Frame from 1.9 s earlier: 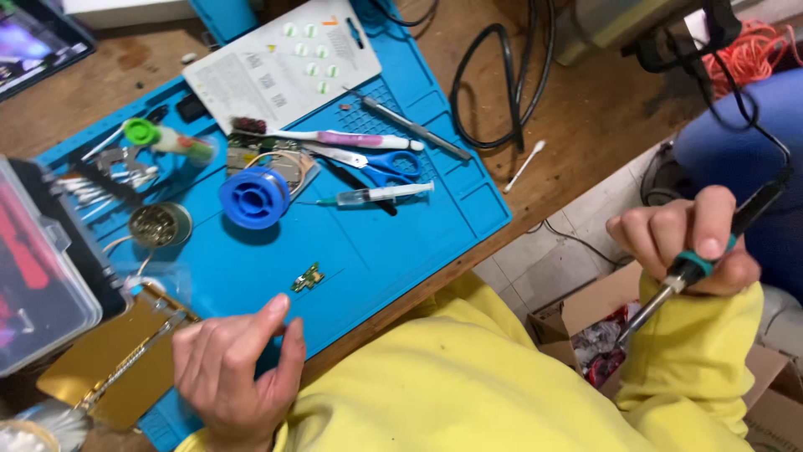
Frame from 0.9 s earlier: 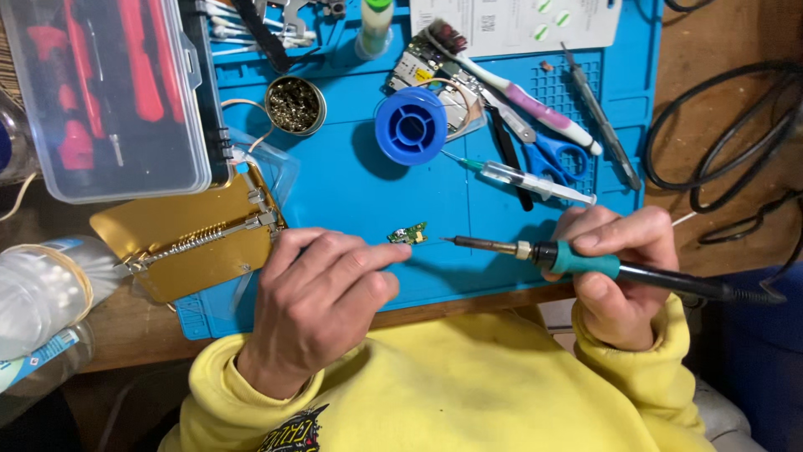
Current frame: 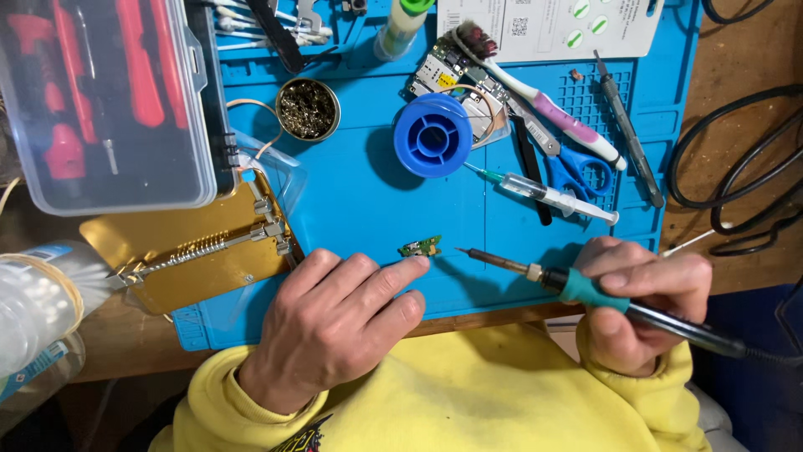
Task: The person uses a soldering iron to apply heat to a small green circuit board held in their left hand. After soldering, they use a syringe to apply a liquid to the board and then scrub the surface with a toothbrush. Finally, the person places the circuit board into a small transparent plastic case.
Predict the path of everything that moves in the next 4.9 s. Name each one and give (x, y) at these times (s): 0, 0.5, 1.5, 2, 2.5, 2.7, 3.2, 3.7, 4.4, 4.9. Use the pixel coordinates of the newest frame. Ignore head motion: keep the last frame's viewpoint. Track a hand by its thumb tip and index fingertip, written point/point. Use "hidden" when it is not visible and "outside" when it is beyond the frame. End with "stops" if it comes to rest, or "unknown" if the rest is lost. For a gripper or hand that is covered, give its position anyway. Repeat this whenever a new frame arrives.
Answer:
soldering iron with teal grip: (590, 291) (570, 289) (598, 290) (578, 293) (566, 288) (560, 284) (552, 281) stops
left hand: (420, 280)/(400, 305) (421, 277)/(404, 300) (413, 248)/(416, 256) (438, 255)/(427, 233) (436, 250)/(434, 224) (432, 241)/(434, 222) (426, 238)/(430, 226) (416, 234)/(397, 263) stops
right hand: (606, 309)/(627, 286) (582, 308)/(605, 285) (623, 315)/(635, 292) (593, 317)/(611, 295) (580, 309)/(597, 288) (575, 306)/(593, 285) (564, 300)/(584, 283) (560, 300)/(579, 280) stops

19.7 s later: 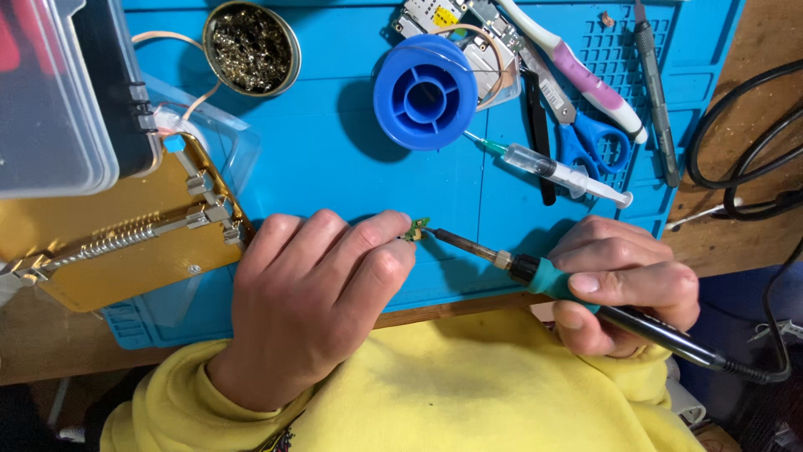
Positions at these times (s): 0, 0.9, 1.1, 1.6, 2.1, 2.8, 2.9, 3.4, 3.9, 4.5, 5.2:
right hand: (570, 307)/(593, 283) (565, 304)/(588, 281) (565, 306)/(591, 281) (563, 305)/(589, 278) (562, 306)/(588, 279) (566, 305)/(591, 281) (566, 306)/(589, 283) (564, 307)/(589, 281) (566, 309)/(584, 281) (560, 308)/(576, 280) (558, 308)/(576, 280)

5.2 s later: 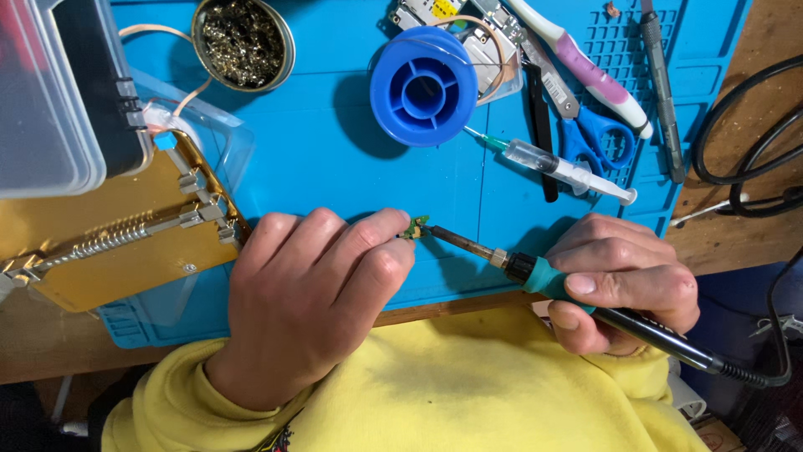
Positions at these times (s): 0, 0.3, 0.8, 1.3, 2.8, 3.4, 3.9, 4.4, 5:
soldering iron with teal grip: (552, 279) (552, 279) (555, 276) (611, 277) (513, 323) (502, 317) stops
right hand: (560, 308)/(579, 279) (560, 309)/(575, 279) (566, 304)/(591, 278) (634, 313)/(650, 279) (516, 356)/(535, 336) (497, 349)/(521, 329) (497, 349)/(521, 329) (495, 351)/(511, 327) (493, 351)/(511, 330)

